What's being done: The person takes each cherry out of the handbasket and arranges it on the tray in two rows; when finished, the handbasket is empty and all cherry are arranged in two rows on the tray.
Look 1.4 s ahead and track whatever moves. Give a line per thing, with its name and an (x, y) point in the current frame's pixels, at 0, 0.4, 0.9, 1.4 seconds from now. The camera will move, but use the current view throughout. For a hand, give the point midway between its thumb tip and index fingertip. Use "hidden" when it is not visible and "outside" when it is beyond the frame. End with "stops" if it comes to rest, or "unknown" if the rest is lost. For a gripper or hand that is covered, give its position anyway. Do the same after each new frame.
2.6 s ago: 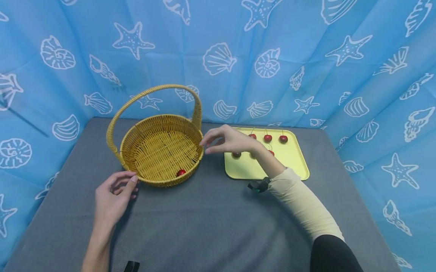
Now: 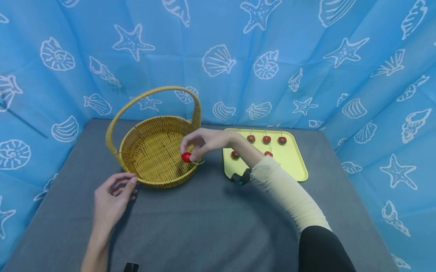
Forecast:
bright red cherry: (186, 157) (219, 147) (260, 140) (283, 145)
right hand: (191, 158) (225, 149) (262, 142) (285, 146)

